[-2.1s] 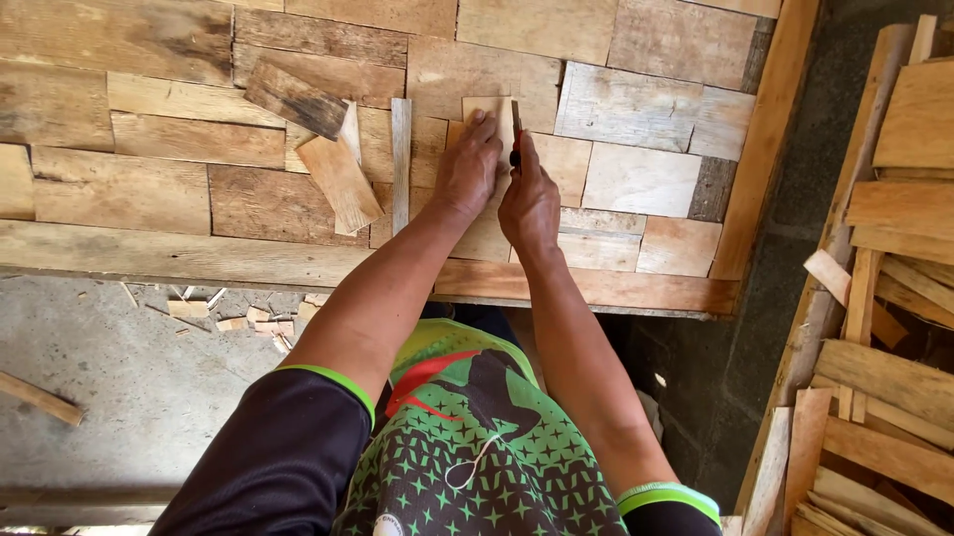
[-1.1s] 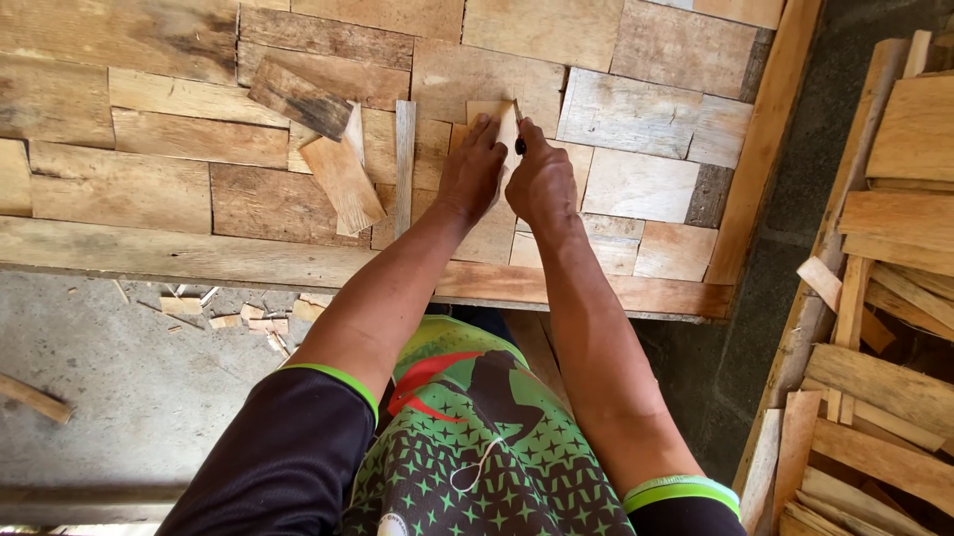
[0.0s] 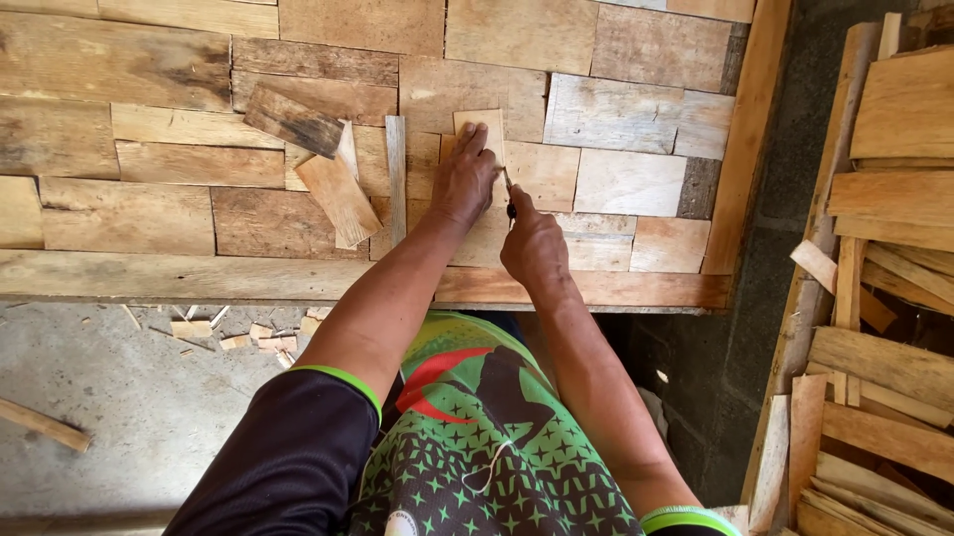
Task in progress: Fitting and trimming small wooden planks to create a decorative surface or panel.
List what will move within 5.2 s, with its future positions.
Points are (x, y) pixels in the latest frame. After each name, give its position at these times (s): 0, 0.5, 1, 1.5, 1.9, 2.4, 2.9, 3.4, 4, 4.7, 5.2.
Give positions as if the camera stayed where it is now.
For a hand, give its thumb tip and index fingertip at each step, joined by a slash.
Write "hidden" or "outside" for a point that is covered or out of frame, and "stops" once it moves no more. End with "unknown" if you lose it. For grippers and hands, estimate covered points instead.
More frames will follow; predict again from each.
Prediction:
red utility knife: (511, 198) (514, 214) (504, 150) (504, 151) (506, 141) (509, 167) (515, 205) (516, 216) (509, 164) (509, 178) (514, 205)
left hand: (498, 167)/(488, 167) (495, 171)/(487, 161) (490, 168)/(487, 156) (487, 164)/(487, 142) (489, 170)/(486, 162) (490, 173)/(490, 150) (500, 170)/(488, 172) (494, 172)/(489, 165) (487, 164)/(492, 142) (489, 173)/(494, 154) (495, 170)/(485, 168)
right hand: (524, 230)/(521, 190) (524, 247)/(522, 200) (509, 181)/(518, 139) (500, 177)/(518, 136) (511, 171)/(513, 132) (516, 195)/(512, 156) (526, 238)/(522, 195) (523, 249)/(522, 203) (518, 195)/(524, 154) (518, 205)/(515, 163) (521, 236)/(518, 192)

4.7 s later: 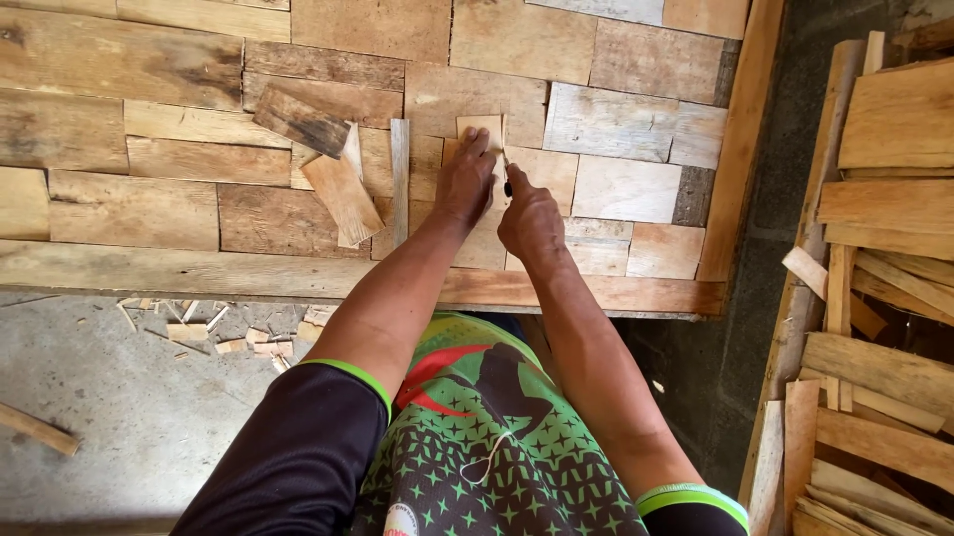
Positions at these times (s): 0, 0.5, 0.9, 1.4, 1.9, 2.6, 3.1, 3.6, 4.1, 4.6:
red utility knife: (508, 179) (513, 204) (514, 212) (507, 167) (510, 173) (514, 215) (497, 260) (485, 250) (501, 247) (501, 247)
small rectangular wood veneer piece: (480, 147) (480, 148) (477, 151) (477, 152) (481, 149) (479, 156) (487, 155) (487, 157) (508, 184) (587, 210)
left hand: (489, 176)/(494, 158) (494, 174)/(485, 171) (493, 178)/(486, 173) (484, 174)/(494, 136) (489, 178)/(495, 149) (495, 183)/(483, 180) (482, 199)/(497, 112) (475, 192)/(495, 112) (493, 162)/(497, 143) (574, 187)/(575, 164)
right hand: (517, 206)/(514, 166) (519, 235)/(517, 193) (526, 237)/(524, 201) (515, 196)/(519, 157) (518, 199)/(518, 164) (527, 241)/(523, 205) (514, 270)/(515, 260) (505, 261)/(511, 248) (502, 230)/(546, 187) (577, 248)/(624, 216)

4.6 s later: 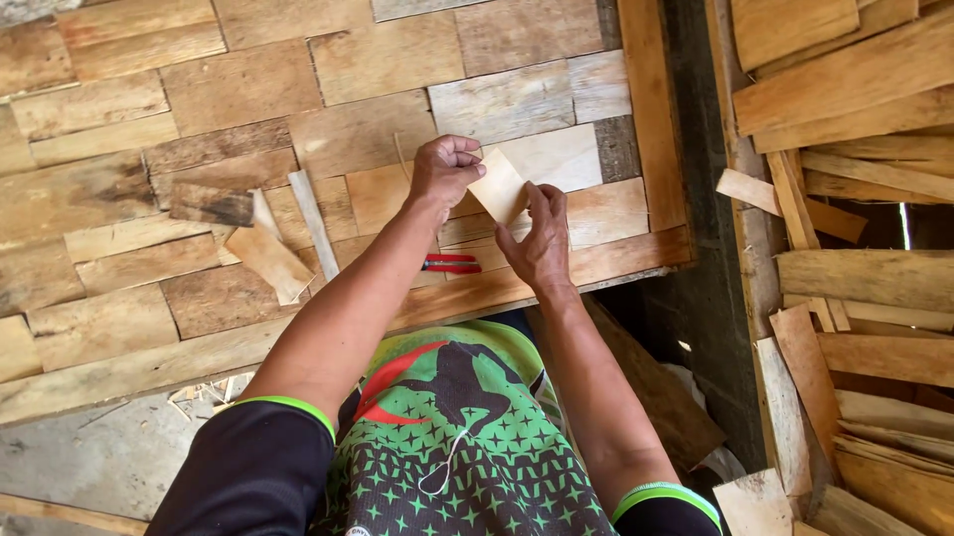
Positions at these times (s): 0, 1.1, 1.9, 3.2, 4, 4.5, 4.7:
small rectangular wood veneer piece: (499, 186) (618, 145) stops
left hand: (484, 168)/(478, 146) (572, 172)/(589, 146) (575, 171)/(589, 146) (574, 173)/(591, 145) (572, 173)/(595, 147) (554, 186)/(577, 160) (552, 198)/(574, 166)
right hand: (498, 227)/(530, 180) (601, 177)/(644, 157) stops

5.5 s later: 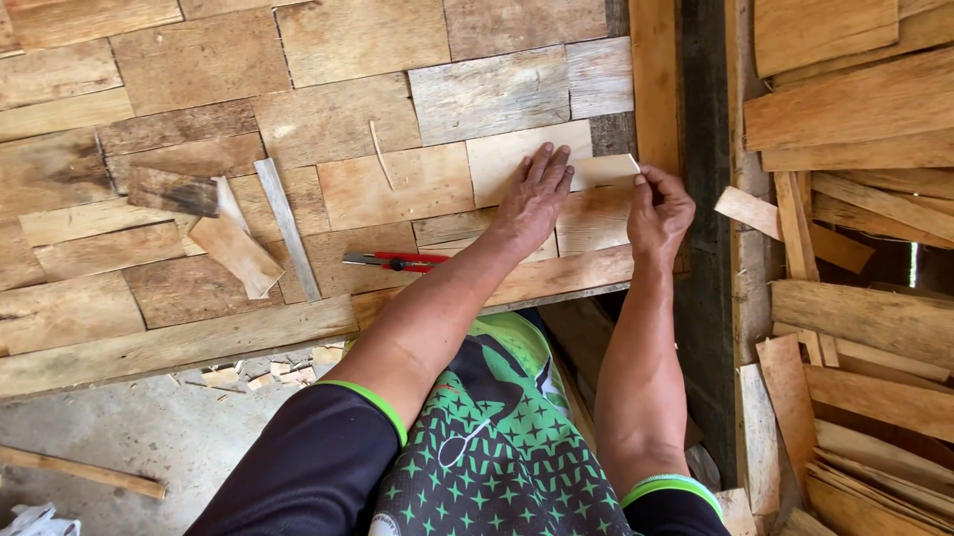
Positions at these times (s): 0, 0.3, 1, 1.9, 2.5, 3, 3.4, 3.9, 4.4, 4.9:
small rectangular wood veneer piece: (602, 171) (613, 193) (613, 146) (608, 141) (609, 140) (610, 144) (612, 137) (608, 141) (613, 148) (609, 150)
left hand: (545, 196)/(568, 163) (550, 199)/(569, 165) (551, 192)/(587, 146) (556, 191)/(592, 142) (551, 194)/(591, 144) (546, 195)/(591, 145) (557, 193)/(605, 150) (559, 185)/(597, 155) (556, 188)/(594, 159) (482, 124)/(537, 93)
right hand: (643, 175)/(641, 166) (649, 188)/(641, 182) (636, 136)/(642, 124) (630, 140)/(637, 120) (623, 161)/(639, 124) (609, 165)/(647, 159) (615, 163)/(632, 165) (612, 171)/(633, 155) (609, 215)/(626, 200) (471, 262)/(467, 248)

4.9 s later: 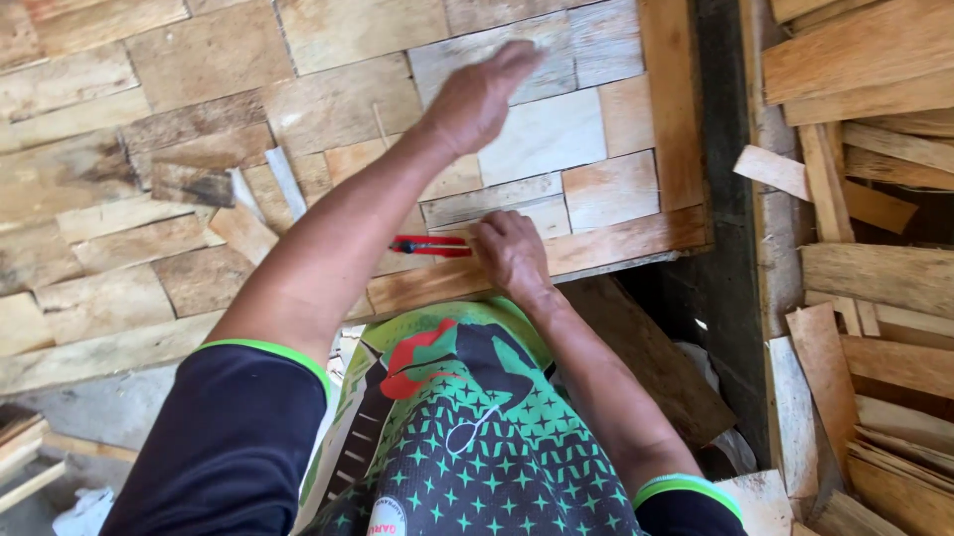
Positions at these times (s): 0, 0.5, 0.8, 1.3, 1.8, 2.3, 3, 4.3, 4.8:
red utility knife: (425, 246) (370, 254) (443, 242) (772, 152) (759, 82) (751, 76) (745, 75) (744, 68) (735, 69)
small rectangular wood veneer piece: (626, 116) (626, 116) (626, 116) (643, 107) (638, 112) stops
left hand: (487, 94)/(544, 57) (299, 128)/(293, 68) (378, 99)/(373, 49) (622, 141)/(644, 115) (640, 141)/(654, 110) (638, 136)/(644, 122) (632, 140)/(639, 121) stops
right hand: (481, 239)/(477, 224) (417, 252)/(418, 241) (476, 238)/(476, 234) (698, 209)/(713, 149) (690, 151)/(709, 96) (685, 150)/(696, 97) (687, 155)/(690, 99) (685, 147)/(693, 96) (678, 156)/(687, 96)

